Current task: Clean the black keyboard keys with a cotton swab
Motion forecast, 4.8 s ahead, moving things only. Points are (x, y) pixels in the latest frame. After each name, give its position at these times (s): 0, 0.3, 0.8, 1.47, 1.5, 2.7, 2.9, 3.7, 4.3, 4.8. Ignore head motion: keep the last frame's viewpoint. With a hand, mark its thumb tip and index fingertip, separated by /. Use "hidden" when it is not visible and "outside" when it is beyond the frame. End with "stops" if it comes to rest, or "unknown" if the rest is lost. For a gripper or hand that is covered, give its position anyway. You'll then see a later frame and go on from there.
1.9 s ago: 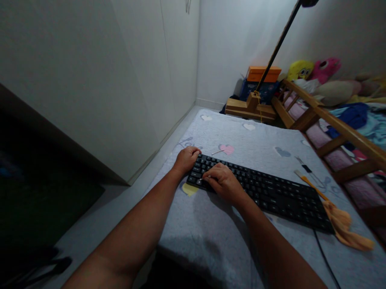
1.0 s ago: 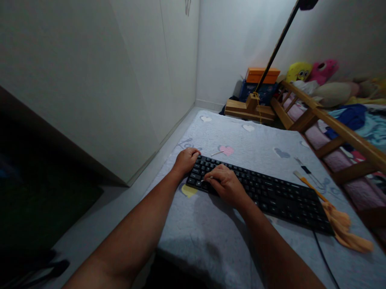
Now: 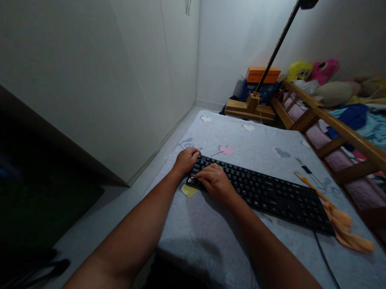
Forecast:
cotton swab: (196, 178) (194, 178) (203, 180) (205, 182) (205, 182) (206, 181) (207, 180) (204, 187) (202, 186) (198, 184)
right hand: (198, 179)/(193, 180) (197, 179)/(191, 180) (208, 178)/(202, 181) (206, 181)/(202, 183) (206, 181)/(202, 184) (206, 182)/(203, 185) (207, 181)/(203, 183) (206, 184)/(202, 188) (204, 184)/(200, 187) (200, 183)/(196, 185)

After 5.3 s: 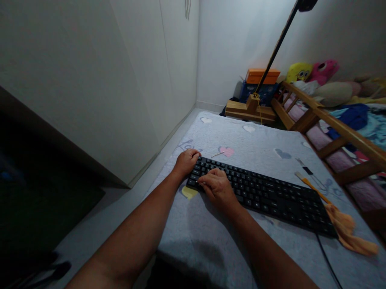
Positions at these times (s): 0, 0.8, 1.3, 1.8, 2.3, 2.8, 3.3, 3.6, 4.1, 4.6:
cotton swab: (199, 184) (197, 187) (199, 184) (200, 186) (206, 188) (205, 184) (204, 188) (207, 190) (216, 190) (225, 193)
right hand: (201, 182)/(196, 185) (198, 185)/(195, 188) (200, 184)/(196, 186) (201, 185)/(197, 188) (207, 186)/(203, 190) (206, 182)/(203, 185) (204, 187)/(201, 189) (208, 188)/(205, 191) (218, 191)/(215, 194) (226, 191)/(224, 195)

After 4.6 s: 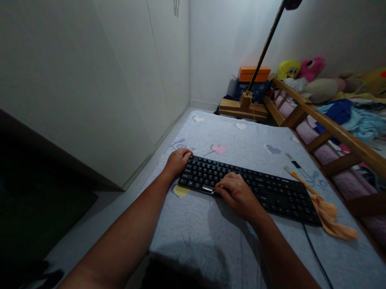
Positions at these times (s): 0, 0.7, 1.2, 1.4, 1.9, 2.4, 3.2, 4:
cotton swab: (215, 190) (220, 192) (228, 191) (229, 188) (223, 190) (203, 178) (191, 185) (190, 184)
left hand: (190, 154)/(194, 156) (188, 153)/(192, 153) (190, 149)/(193, 149) (199, 157)/(202, 156) (220, 195)/(223, 189) (202, 182)/(203, 180) (192, 182)/(191, 183) (192, 183)/(192, 185)
right hand: (217, 188)/(214, 192) (222, 190)/(220, 194) (230, 185)/(230, 193) (231, 184)/(229, 191) (225, 190)/(222, 193) (233, 185)/(228, 181) (261, 184)/(255, 182) (283, 179)/(278, 177)

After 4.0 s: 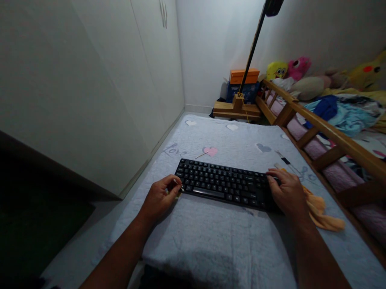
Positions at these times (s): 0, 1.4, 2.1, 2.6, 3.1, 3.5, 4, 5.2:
cotton swab: (179, 188) (169, 189) (168, 188) (169, 186) (175, 180) (176, 180) (170, 186) (171, 179)
left hand: (181, 186)/(181, 189) (169, 182)/(168, 183) (169, 179)/(168, 181) (171, 178)/(170, 180) (175, 180)/(175, 181) (175, 180)/(176, 182) (170, 178)/(170, 180) (171, 174)/(173, 175)
right hand: (269, 176)/(264, 175) (289, 185)/(288, 181) stops

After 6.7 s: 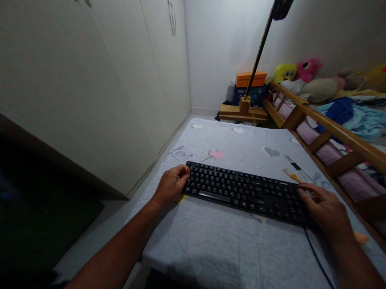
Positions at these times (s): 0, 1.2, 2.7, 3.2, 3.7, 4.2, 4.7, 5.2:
cotton swab: (188, 177) (188, 177) (185, 178) (179, 177) (177, 177) (178, 178) (184, 181) (183, 181)
left hand: (188, 175)/(190, 177) (188, 178)/(189, 180) (185, 174)/(184, 176) (179, 173)/(178, 174) (177, 175)/(178, 175) (178, 176)/(179, 177) (186, 178)/(185, 179) (185, 178)/(185, 179)

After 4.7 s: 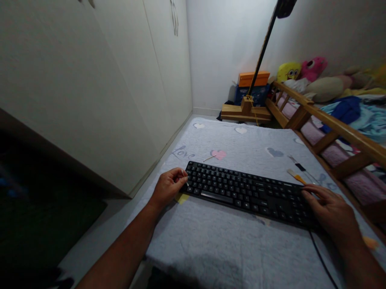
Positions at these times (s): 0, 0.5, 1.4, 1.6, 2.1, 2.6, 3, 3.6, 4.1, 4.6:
cotton swab: (186, 181) (185, 181) (179, 178) (179, 178) (182, 174) (181, 175) (184, 174) (190, 176) (190, 173) (184, 171)
left hand: (188, 178)/(187, 179) (187, 178)/(187, 179) (180, 173)/(180, 173) (181, 173)/(181, 173) (182, 169)/(182, 170) (182, 171)/(182, 171) (185, 172)/(186, 174) (190, 172)/(190, 173) (189, 170)/(189, 171) (184, 168)/(183, 170)

